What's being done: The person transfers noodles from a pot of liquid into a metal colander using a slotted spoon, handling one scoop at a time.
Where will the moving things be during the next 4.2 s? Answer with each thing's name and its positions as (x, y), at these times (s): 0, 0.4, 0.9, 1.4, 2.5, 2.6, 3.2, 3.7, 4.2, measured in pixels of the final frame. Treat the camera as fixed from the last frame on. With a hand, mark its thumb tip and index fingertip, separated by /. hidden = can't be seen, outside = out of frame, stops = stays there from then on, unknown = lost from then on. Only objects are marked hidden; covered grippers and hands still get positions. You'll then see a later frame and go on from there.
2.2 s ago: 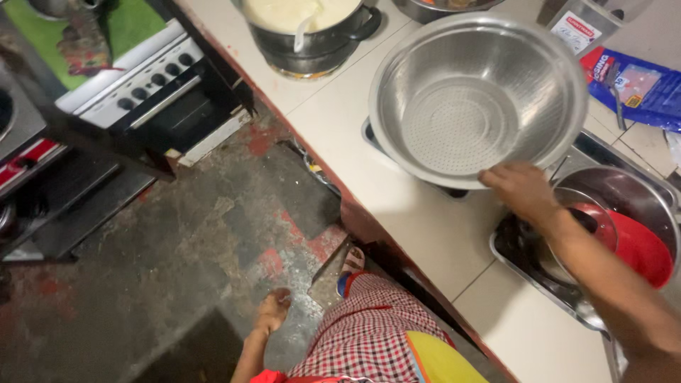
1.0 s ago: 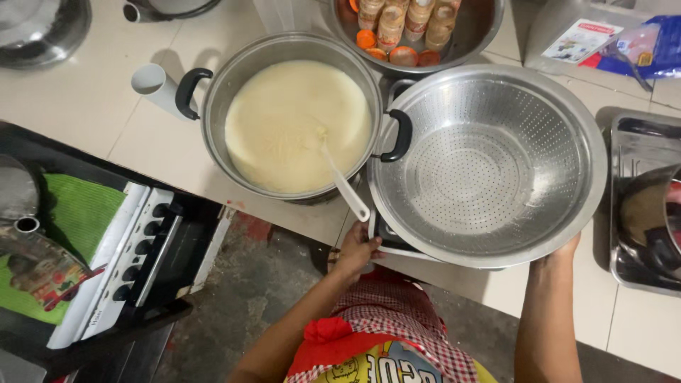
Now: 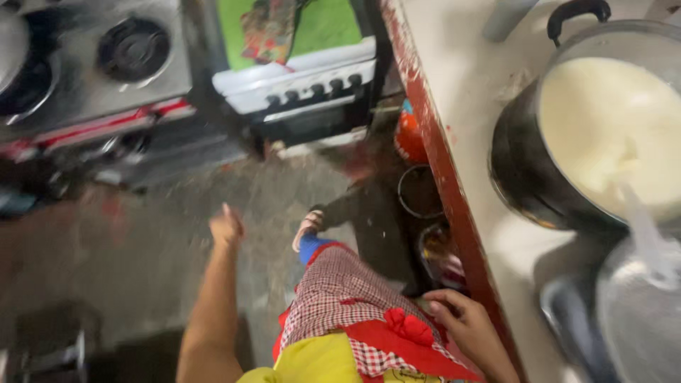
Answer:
patterned pot holder with red trim: hidden (261, 48) (303, 83) (351, 122) (324, 120) (339, 110) (545, 67) (553, 86) (549, 93)
white slotted pasta spoon: (642, 223) hidden hidden hidden hidden hidden (680, 205) outside (654, 171)
left hand: (228, 198)/(237, 219) (257, 48)/(248, 58) (282, 61)/(281, 65) (325, 85)/(331, 89) (341, 83)/(355, 82) (353, 71)/(369, 71) (550, 26)/(559, 32) (561, 61)/(570, 65) (555, 71)/(557, 75)
right hand: (435, 303)/(427, 298) (329, 160)/(328, 154) (379, 206)/(380, 194) (509, 351)/(512, 337) (554, 365)/(555, 348) (666, 366)/(669, 363) (674, 290)/outside outside (654, 231)/(652, 236)

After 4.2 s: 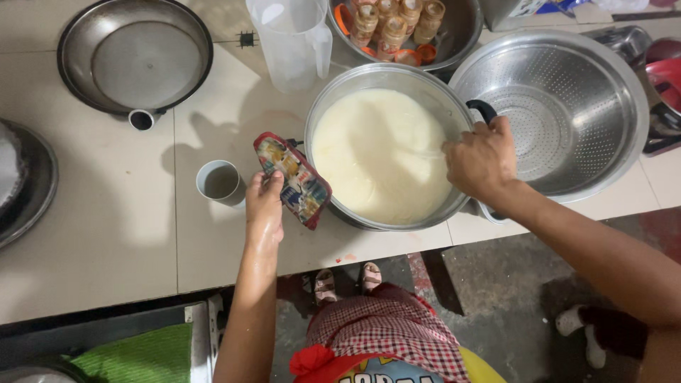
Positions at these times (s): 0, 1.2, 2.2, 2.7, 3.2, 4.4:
patterned pot holder with red trim: (293, 179) (268, 185) (267, 186) (267, 187) (267, 186) (262, 197)
white slotted pasta spoon: (428, 154) (438, 139) (463, 99) (458, 113) (465, 105) (587, 133)
scoop of noodles: hidden (395, 145) (407, 103) (404, 120) (409, 110) (544, 145)
left hand: (277, 173)/(277, 170) (261, 177)/(254, 167) (259, 179)/(254, 172) (259, 180)/(252, 172) (260, 180)/(253, 174) (260, 187)/(249, 183)
right hand: (457, 158)/(455, 157) (489, 152)/(490, 145) (530, 118)/(531, 109) (517, 130)/(518, 121) (529, 125)/(528, 117) (656, 161)/(648, 162)

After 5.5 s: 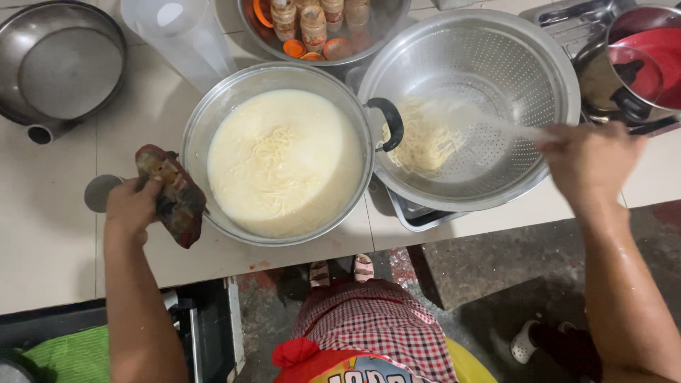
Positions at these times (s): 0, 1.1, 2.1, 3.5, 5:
patterned pot holder with red trim: (172, 195) (203, 211) (283, 255) (273, 253) (266, 259)
white slotted pasta spoon: (498, 123) (329, 154) (352, 128) (359, 74) (530, 112)
scoop of noodles: hidden hidden (306, 126) (306, 74) (463, 140)
left hand: (158, 177)/(162, 182) (181, 199)/(182, 203) (268, 253)/(258, 238) (257, 252)/(250, 238) (253, 262)/(247, 253)
right hand: (548, 139)/(552, 136) (345, 161)/(355, 140) (395, 147)/(403, 142) (422, 87)/(433, 76) (628, 153)/(620, 155)

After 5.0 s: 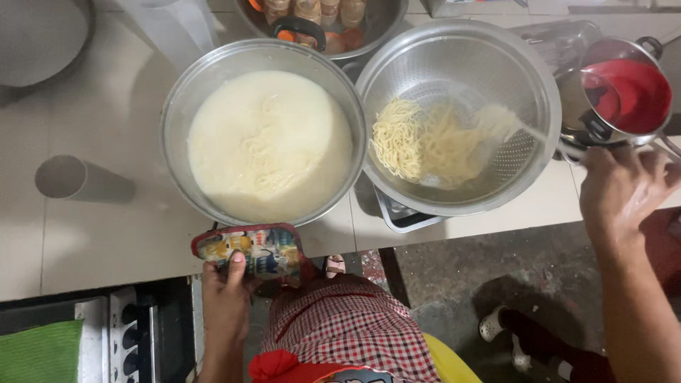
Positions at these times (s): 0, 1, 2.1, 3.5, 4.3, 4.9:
white slotted pasta spoon: (516, 127) (497, 118) (287, 142) (360, 58) (342, 77) (353, 66)
scoop of noodles: (452, 147) (435, 153) hidden hidden hidden hidden
scoop of noodles: hidden hidden hidden (303, 65) (290, 82) (298, 72)
left hand: (238, 253)/(231, 244) (248, 254)/(239, 241) (242, 251)/(234, 238) (255, 252)/(241, 240) stops
right hand: (599, 171)/(591, 172) (535, 159)/(518, 178) (305, 143)/(308, 126) (422, 69)/(429, 60) (401, 82)/(405, 70) (410, 80)/(416, 70)

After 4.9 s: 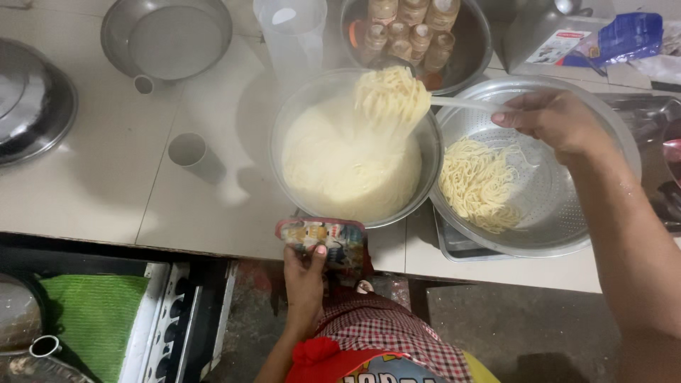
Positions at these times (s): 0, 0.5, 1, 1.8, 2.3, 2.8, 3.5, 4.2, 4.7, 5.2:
patterned pot holder with red trim: (323, 244) (323, 246) (317, 244) (320, 244) (325, 241) (328, 241) (328, 243) (262, 244) (257, 239) (257, 239)
white slotted pasta spoon: (445, 101) (513, 70) (600, 135) (589, 130) (405, 140) (370, 169) (373, 155) (430, 117) (423, 126) (435, 120)
scoop of noodles: (392, 99) (440, 61) (547, 121) (497, 162) hidden hidden hidden hidden hidden hidden
scoop of noodles: hidden hidden hidden hidden hidden hidden (324, 166) (382, 113) (376, 119) (388, 111)
left hand: (322, 246)/(308, 229) (320, 250)/(308, 235) (317, 250)/(302, 235) (320, 252)/(305, 233) (322, 247)/(305, 230) (323, 246)/(311, 233) (325, 248)/(310, 234) (253, 243)/(244, 230) (272, 306)/(257, 251) (229, 249)/(229, 236)
right hand: (498, 120)/(503, 113) (574, 97)/(574, 98) (658, 155)/(663, 159) (656, 159)/(653, 161) (426, 147)/(429, 142) (387, 174)/(390, 161) (411, 163)/(412, 156) (482, 141)/(485, 135) (469, 147)/(474, 145) (488, 143)/(491, 138)

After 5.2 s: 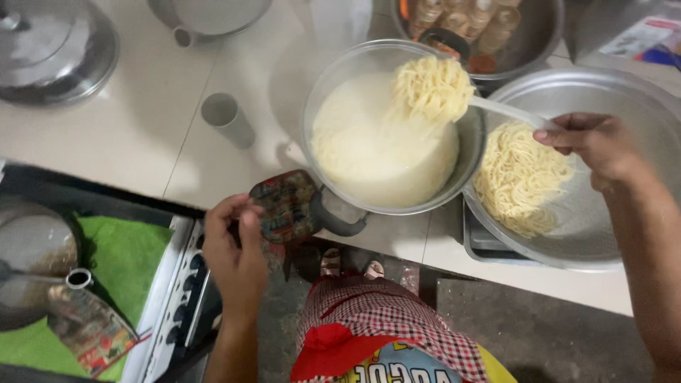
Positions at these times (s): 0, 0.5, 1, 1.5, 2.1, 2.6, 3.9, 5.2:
patterned pot holder with red trim: (285, 206) (281, 198) (335, 209) (340, 203) (342, 207) (343, 213) (350, 212) (343, 218)
white slotted pasta spoon: (484, 104) (484, 112) (488, 121) (482, 130) (476, 138) (478, 140) outside (632, 170)
scoop of noodles: (432, 89) (436, 95) (439, 103) (426, 116) (418, 124) (420, 125) outside (558, 198)
left hand: (253, 217)/(254, 203) (270, 212)/(267, 215) (332, 222)/(327, 228) (333, 211)/(333, 200) (336, 211)/(330, 198) (337, 220)/(332, 204) (346, 223)/(342, 208) (341, 227)/(338, 213)
right hand: (541, 137)/(545, 132) (534, 146)/(538, 139) (536, 159)/(537, 152) (527, 161)/(527, 157) (519, 168)/(521, 164) (524, 171)/(525, 166) outside outside

